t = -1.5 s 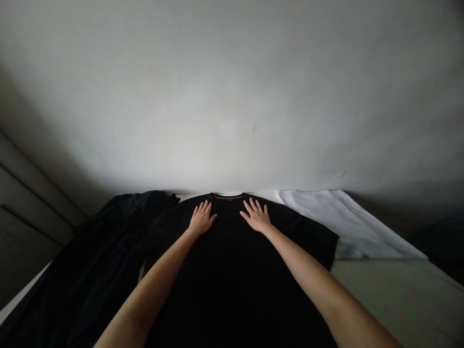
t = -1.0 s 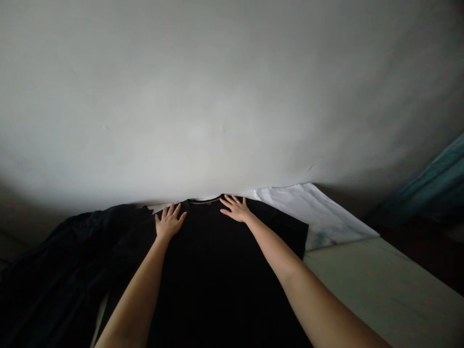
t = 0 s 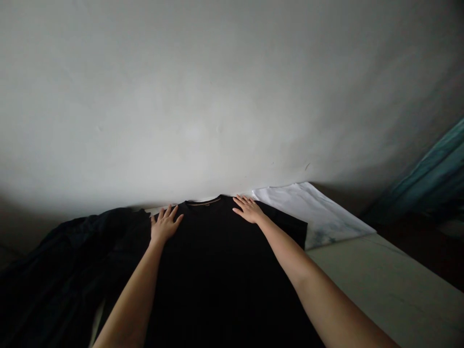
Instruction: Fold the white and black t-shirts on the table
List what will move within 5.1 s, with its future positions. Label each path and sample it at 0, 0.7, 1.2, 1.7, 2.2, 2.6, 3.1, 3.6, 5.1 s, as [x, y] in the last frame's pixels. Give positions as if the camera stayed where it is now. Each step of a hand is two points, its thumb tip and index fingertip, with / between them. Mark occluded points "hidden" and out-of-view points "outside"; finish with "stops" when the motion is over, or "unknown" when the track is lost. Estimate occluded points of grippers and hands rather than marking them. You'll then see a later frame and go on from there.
black t-shirt: [214, 268] [213, 298] [216, 315] [215, 335] [220, 337] [220, 339] [217, 315] [215, 277] [216, 318]
left hand: [181, 216]/[177, 206] [197, 253]/[195, 237] [152, 286]/[155, 262] outside/[118, 327] outside outside [145, 250]/[146, 245] [167, 212]/[164, 213] [158, 299]/[161, 272]
right hand: [234, 209]/[233, 199] [204, 253]/[210, 236] [262, 262]/[262, 242] [274, 289]/[267, 268] [313, 296]/[318, 300] [320, 298]/[330, 300] [268, 229]/[267, 231] [237, 201]/[238, 200] [241, 262]/[242, 242]

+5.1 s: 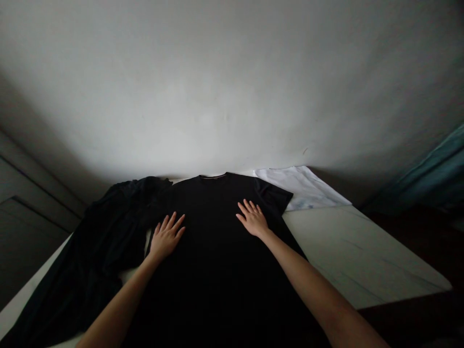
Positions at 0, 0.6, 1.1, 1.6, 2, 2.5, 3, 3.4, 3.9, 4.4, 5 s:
black t-shirt: [218, 244] [217, 246] [218, 243] [219, 237] [219, 233] [217, 227] [218, 222] [218, 223] [219, 226] [221, 243] [218, 253]
left hand: [181, 229]/[183, 216] [196, 252]/[199, 235] [196, 280]/[198, 256] unknown
right hand: [237, 214]/[239, 203] [224, 247]/[225, 229] [239, 272]/[245, 246] [258, 254]/[261, 235] [238, 204]/[240, 195] [224, 187]/[224, 180] unknown

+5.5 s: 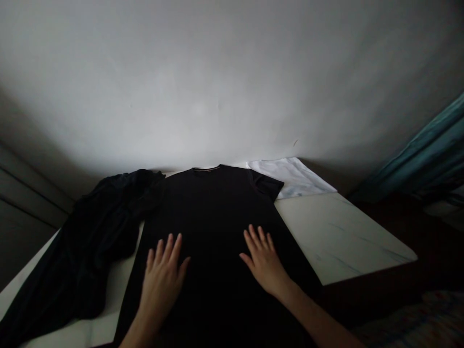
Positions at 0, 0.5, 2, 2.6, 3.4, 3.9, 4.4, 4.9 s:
black t-shirt: [212, 234] [212, 227] [213, 221] [212, 225] [210, 219] [211, 219] [213, 220] [215, 222]
left hand: [184, 261]/[180, 239] [159, 267]/[167, 242] [179, 179]/[179, 179] [148, 200]/[142, 201] [135, 195]/[126, 190] [146, 189]/[147, 188] [148, 188]/[146, 186] [138, 198]/[128, 197]
right hand: [240, 255]/[243, 233] [254, 222]/[254, 208] [228, 176]/[228, 170] [167, 197]/[169, 189] unknown

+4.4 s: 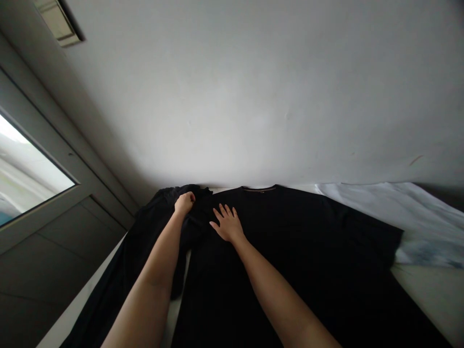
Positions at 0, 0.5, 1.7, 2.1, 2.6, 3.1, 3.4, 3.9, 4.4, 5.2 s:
black t-shirt: [270, 261] [274, 267] [289, 274] [286, 268] [284, 259] [281, 255] [280, 254] [281, 254] [283, 254] [284, 261]
left hand: [195, 204]/[195, 202] [187, 216]/[178, 214] [213, 256]/[218, 246] [234, 224]/[233, 225] [224, 199]/[224, 196] [222, 195]/[223, 194] [222, 196]/[225, 194] [229, 195]/[229, 193] [231, 195]/[229, 193] [230, 205]/[235, 200]
right hand: [210, 222]/[214, 209] [210, 222]/[214, 210] [243, 200]/[234, 203] [260, 205]/[253, 209] [254, 218]/[260, 209] [249, 220]/[241, 215] [248, 221]/[239, 221] [255, 222]/[246, 222] [257, 224]/[250, 222] [266, 225]/[259, 227]

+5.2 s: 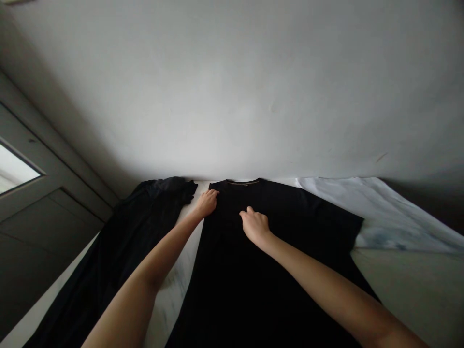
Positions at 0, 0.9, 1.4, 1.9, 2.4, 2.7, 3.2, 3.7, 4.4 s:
black t-shirt: [262, 250] [261, 256] [260, 255] [259, 254] [261, 254] [267, 260] [272, 270] [277, 273] [288, 291]
left hand: [214, 199]/[220, 193] [217, 199]/[219, 191] [215, 200]/[219, 191] [218, 200]/[219, 191] [217, 199]/[217, 190] [204, 239]/[207, 241] [207, 272]/[212, 263] [197, 328]/[202, 302] outside
right hand: [247, 217]/[241, 220] [235, 219]/[240, 205] [250, 209]/[255, 210] [224, 206]/[225, 196] [230, 218]/[233, 207] [212, 246]/[209, 245] [219, 247]/[219, 250] [223, 261]/[220, 263] [213, 325]/[209, 323]

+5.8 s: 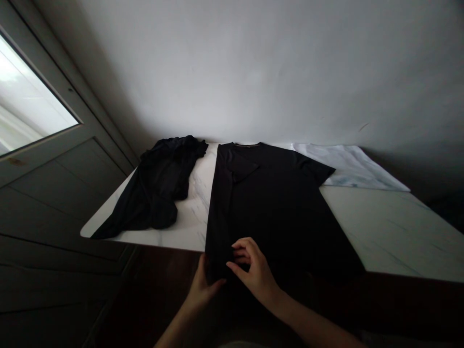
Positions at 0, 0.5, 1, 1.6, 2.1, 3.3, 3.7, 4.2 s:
black t-shirt: [267, 201] [267, 202] [267, 202] [266, 199] [266, 194] [255, 195] [254, 191] [261, 185]
left hand: [226, 279]/[214, 250] [205, 310]/[205, 294] [207, 312]/[216, 298] [219, 216]/[223, 202] [213, 235]/[221, 197] [228, 187]/[233, 177] [254, 159]/[252, 163] [302, 139]/[304, 153]
right hand: [231, 262]/[232, 249] [226, 281]/[229, 265] [228, 283]/[220, 275] [239, 192]/[231, 188] [228, 212]/[228, 216] [248, 176]/[240, 170] [320, 160]/[325, 158] [303, 149]/[303, 146]

